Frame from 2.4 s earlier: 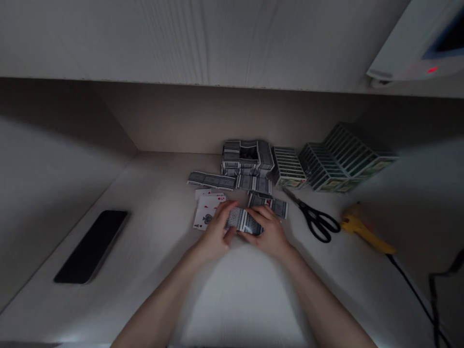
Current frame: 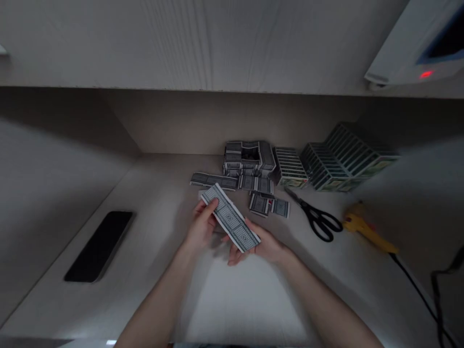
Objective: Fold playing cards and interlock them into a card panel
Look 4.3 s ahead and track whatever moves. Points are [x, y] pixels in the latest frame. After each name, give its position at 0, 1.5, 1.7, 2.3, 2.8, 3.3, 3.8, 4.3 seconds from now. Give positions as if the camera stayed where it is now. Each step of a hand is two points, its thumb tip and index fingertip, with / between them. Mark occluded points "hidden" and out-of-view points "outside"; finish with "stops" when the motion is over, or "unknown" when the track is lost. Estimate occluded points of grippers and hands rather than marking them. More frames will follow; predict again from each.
long interlocked card panel: [230, 217] [237, 209] [222, 189] [216, 179] stops
ace of spades card: [222, 229] [222, 229] [222, 229] [222, 229] [222, 229] [222, 225] [222, 223] [227, 219]
left hand: [218, 202]/[218, 199] [230, 208]/[231, 213] [212, 192]/[213, 194] [208, 182]/[209, 184] [220, 191]/[219, 178] [230, 235]/[234, 211] [226, 221]/[231, 207] [230, 220]/[237, 211]
right hand: [246, 217]/[226, 242] [246, 218]/[238, 220] [250, 212]/[244, 218] [247, 216]/[245, 218] [247, 217]/[245, 218] [240, 221]/[240, 224] [236, 227]/[232, 227] [239, 220]/[242, 223]

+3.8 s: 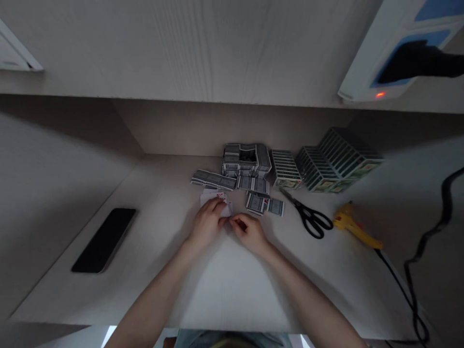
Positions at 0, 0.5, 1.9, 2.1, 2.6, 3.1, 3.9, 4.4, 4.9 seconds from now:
ace of spades card: [220, 218] [224, 214] [227, 207] [225, 205] [223, 201] [222, 198] [225, 210] [223, 213] [223, 216]
folded playing card: [255, 202] [255, 202] [253, 203] [252, 205] [249, 211] [248, 211] [244, 220] [245, 223] [245, 225]
left hand: [224, 218]/[229, 205] [228, 217]/[234, 208] [222, 209]/[222, 208] [222, 207]/[220, 206] [219, 205]/[218, 204] [218, 203]/[216, 203] [219, 213]/[218, 215] [219, 216]/[216, 221] [220, 218]/[217, 222]
right hand: [233, 224]/[229, 224] [236, 217]/[239, 221] [247, 213]/[253, 207] [247, 213]/[253, 207] [240, 219]/[248, 201] [240, 220]/[247, 202] [236, 230]/[238, 207] [238, 234]/[237, 210] [237, 235]/[236, 212]

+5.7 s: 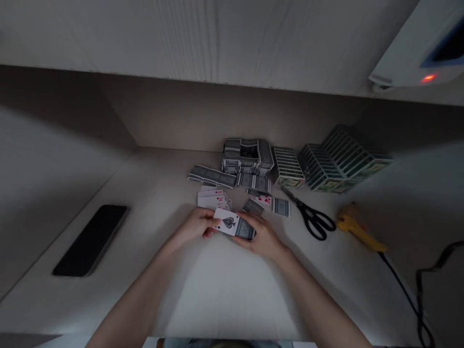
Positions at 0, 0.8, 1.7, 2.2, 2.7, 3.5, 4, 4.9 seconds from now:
ace of spades card: [228, 222] [236, 222] [237, 217] [237, 217] [229, 218] [227, 210] [230, 218] [230, 215]
left hand: [222, 222]/[220, 225] [223, 208]/[225, 212] [227, 212]/[225, 220] [230, 213]/[227, 222] [221, 204]/[220, 214] [229, 214]/[229, 206] [229, 214]/[231, 214] [227, 218]/[232, 211]
right hand: [237, 238]/[235, 214] [244, 213]/[226, 224] [238, 219]/[238, 216] [238, 219]/[236, 217] [240, 215]/[239, 218] [248, 209]/[250, 203] [253, 206]/[254, 201] [258, 200]/[254, 196]

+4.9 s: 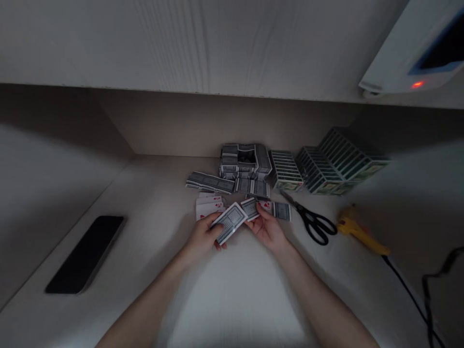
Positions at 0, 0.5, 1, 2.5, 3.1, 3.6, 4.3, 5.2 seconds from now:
ace of spades card: [228, 222] [229, 223] [228, 222] [216, 228] [216, 223] [217, 224] [221, 227] [224, 228]
folded playing card: [250, 209] [251, 208] [252, 209] hidden [240, 227] [241, 230] [240, 233] [240, 235]
left hand: [225, 226]/[231, 218] [226, 227]/[231, 219] [225, 224]/[225, 207] [219, 220]/[220, 214] [216, 218]/[218, 213] [219, 219]/[218, 215] [223, 221]/[220, 220] [227, 222]/[225, 224]

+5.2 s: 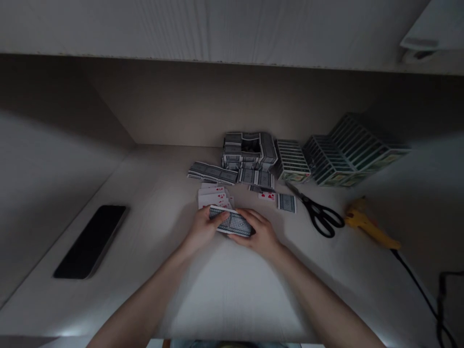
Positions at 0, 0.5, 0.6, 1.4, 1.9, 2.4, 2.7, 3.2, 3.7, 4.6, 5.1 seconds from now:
ace of spades card: [227, 219] [227, 218] [225, 217] [204, 198] [205, 198] [199, 193] [198, 194] [204, 198] [207, 199] stops
red face card: [214, 228] [214, 228] [214, 228] [214, 228] [226, 226] [228, 217] [243, 201] [249, 198] [250, 195] [245, 202] [245, 205]
left hand: [230, 213]/[227, 215] [234, 220]/[227, 208] [231, 218]/[223, 206] [209, 199]/[200, 192] [210, 199]/[200, 192] [203, 195]/[194, 189] [201, 194]/[198, 189] [208, 199]/[207, 193] [210, 200]/[206, 194] stops
right hand: [233, 237]/[235, 212] [233, 235]/[236, 208] [232, 235]/[240, 203] [226, 238]/[223, 212] [230, 227]/[232, 215] [243, 212]/[242, 215] [258, 202]/[256, 209] [257, 202]/[260, 196] [253, 204]/[254, 204] [247, 209]/[246, 207] [247, 212]/[251, 213]

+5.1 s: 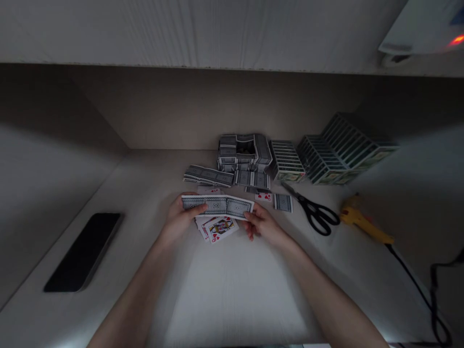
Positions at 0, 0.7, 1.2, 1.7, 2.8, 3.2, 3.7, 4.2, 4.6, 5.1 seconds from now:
ace of spades card: [204, 205] [208, 208] [210, 210] [210, 209] [214, 212] [215, 213] [216, 213] [214, 211] [214, 210] [206, 204]
red face card: [240, 208] [241, 210] [243, 211] [242, 210] [242, 213] [242, 214] [242, 214] [240, 211] [240, 211] [233, 200]
folded playing card: [283, 202] [283, 202] [283, 202] [283, 202] [283, 202] [283, 202] [283, 202] [282, 201] [279, 206] [252, 205]
left hand: [207, 206]/[199, 198] [210, 208]/[202, 200] [212, 209]/[205, 200] [214, 209]/[203, 202] [219, 212]/[208, 207] [221, 213]/[209, 207] [222, 213]/[209, 207] [220, 211]/[209, 205] [219, 212]/[210, 204] [211, 205]/[200, 197]
right hand: [244, 214]/[248, 215] [246, 215]/[248, 214] [249, 215]/[249, 213] [247, 214]/[248, 214] [246, 215]/[249, 219] [245, 216]/[249, 220] [245, 216]/[249, 220] [274, 204]/[276, 194] [269, 210]/[280, 201] [259, 203]/[262, 204]

